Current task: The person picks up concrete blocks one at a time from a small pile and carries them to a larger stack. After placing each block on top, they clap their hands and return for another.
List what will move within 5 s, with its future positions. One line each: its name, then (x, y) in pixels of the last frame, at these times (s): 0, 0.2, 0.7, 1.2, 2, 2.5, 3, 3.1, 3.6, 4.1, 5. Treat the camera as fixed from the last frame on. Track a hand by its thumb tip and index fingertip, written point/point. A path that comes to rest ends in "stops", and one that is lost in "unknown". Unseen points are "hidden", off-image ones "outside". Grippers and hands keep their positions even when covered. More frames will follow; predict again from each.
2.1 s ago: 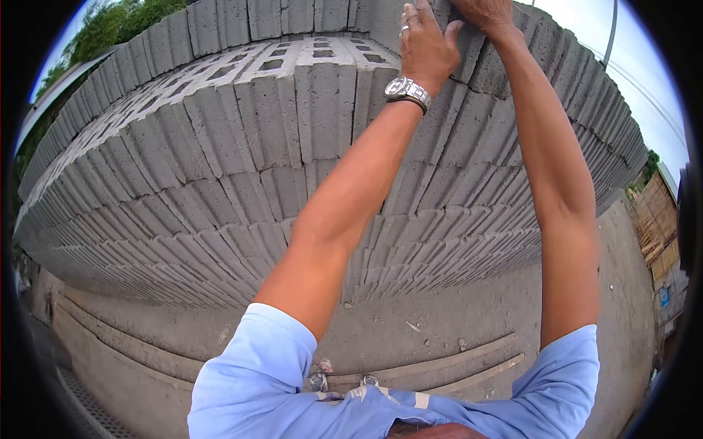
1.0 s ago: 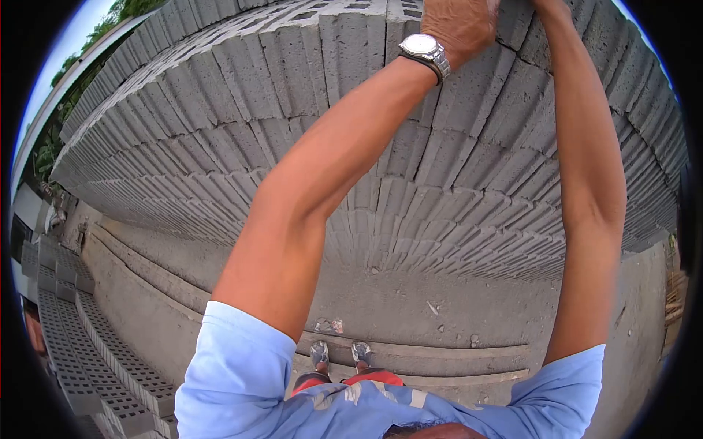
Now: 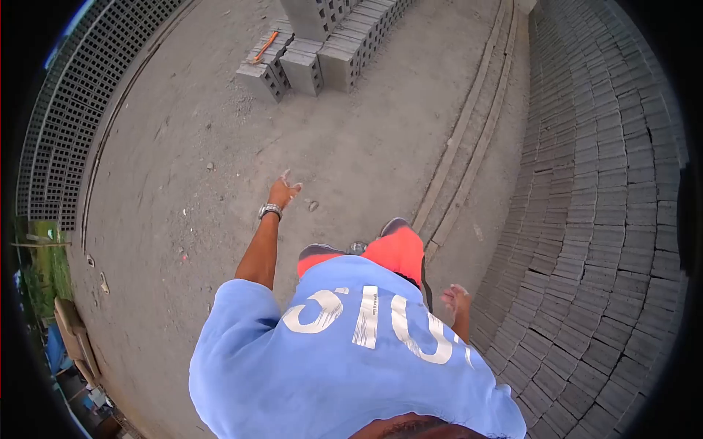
gray hollow concrete block: (308, 18) (308, 18) (308, 18) (308, 18) (296, 14) (349, 69) (351, 159) (333, 165) (253, 171) (302, 208) (353, 301)
gray hollow concrete block: (335, 69) (335, 69) (335, 69) (335, 69) (335, 69) (335, 69) (339, 61) (344, 65) (360, 79) (424, 165) (460, 295)
left hand: (300, 186)/(287, 172) (295, 191)/(287, 191) (273, 106)/(273, 113) (259, 35)/(260, 42) (253, 52)/(254, 59) (314, 40)/(311, 45) (347, 64)/(352, 64) (344, 64)/(351, 65) (351, 69)/(365, 76) (417, 159)/(428, 163) (462, 300)/(464, 297)
right hand: (452, 287)/(453, 285) (499, 218)/(498, 219) (369, 39)/(372, 46) outside outside (350, 23)/(366, 39) (342, 120)/(362, 131) (325, 126)/(345, 136) (265, 143)/(273, 151) (293, 191)/(301, 199) (379, 320)/(381, 330)

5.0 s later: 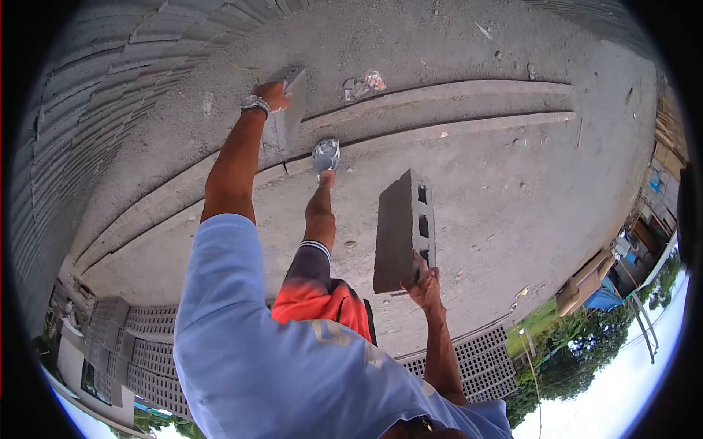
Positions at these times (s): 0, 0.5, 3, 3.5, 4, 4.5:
gray hollow concrete block: (404, 233) (400, 214) hidden hidden hidden hidden
gray hollow concrete block: (286, 108) (278, 101) (278, 101) (278, 101) (278, 101) (273, 121)
left hand: (288, 102)/(282, 91) (308, 122)/(292, 111) unknown
right hand: (404, 289)/(418, 257) (417, 252)/(424, 223) unknown

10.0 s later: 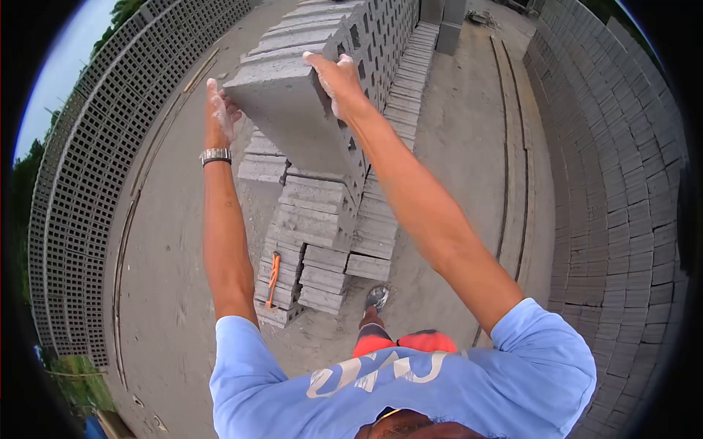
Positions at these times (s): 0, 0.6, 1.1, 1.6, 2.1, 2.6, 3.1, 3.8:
gray hollow concrete block: (291, 115) (388, 157) (456, 331) (407, 413) (379, 425) (379, 429) outside outside
gray hollow concrete block: (308, 229) (308, 229) (308, 229) (332, 228) (364, 296) (441, 379) (485, 405) (496, 414)
left hand: (213, 86)/(229, 90) (355, 101)/(352, 95) (448, 312)/(445, 305) (330, 250)/(339, 241) (365, 319)/(374, 299) (445, 390)/(453, 377) (486, 409)/(490, 400) (502, 411)/(506, 404)
right hand: (311, 59)/(344, 62) (479, 145)/(455, 135) (482, 344)/(477, 341) (416, 418)/(420, 422) (371, 433)/(375, 433) (361, 428)/(361, 426) outside outside

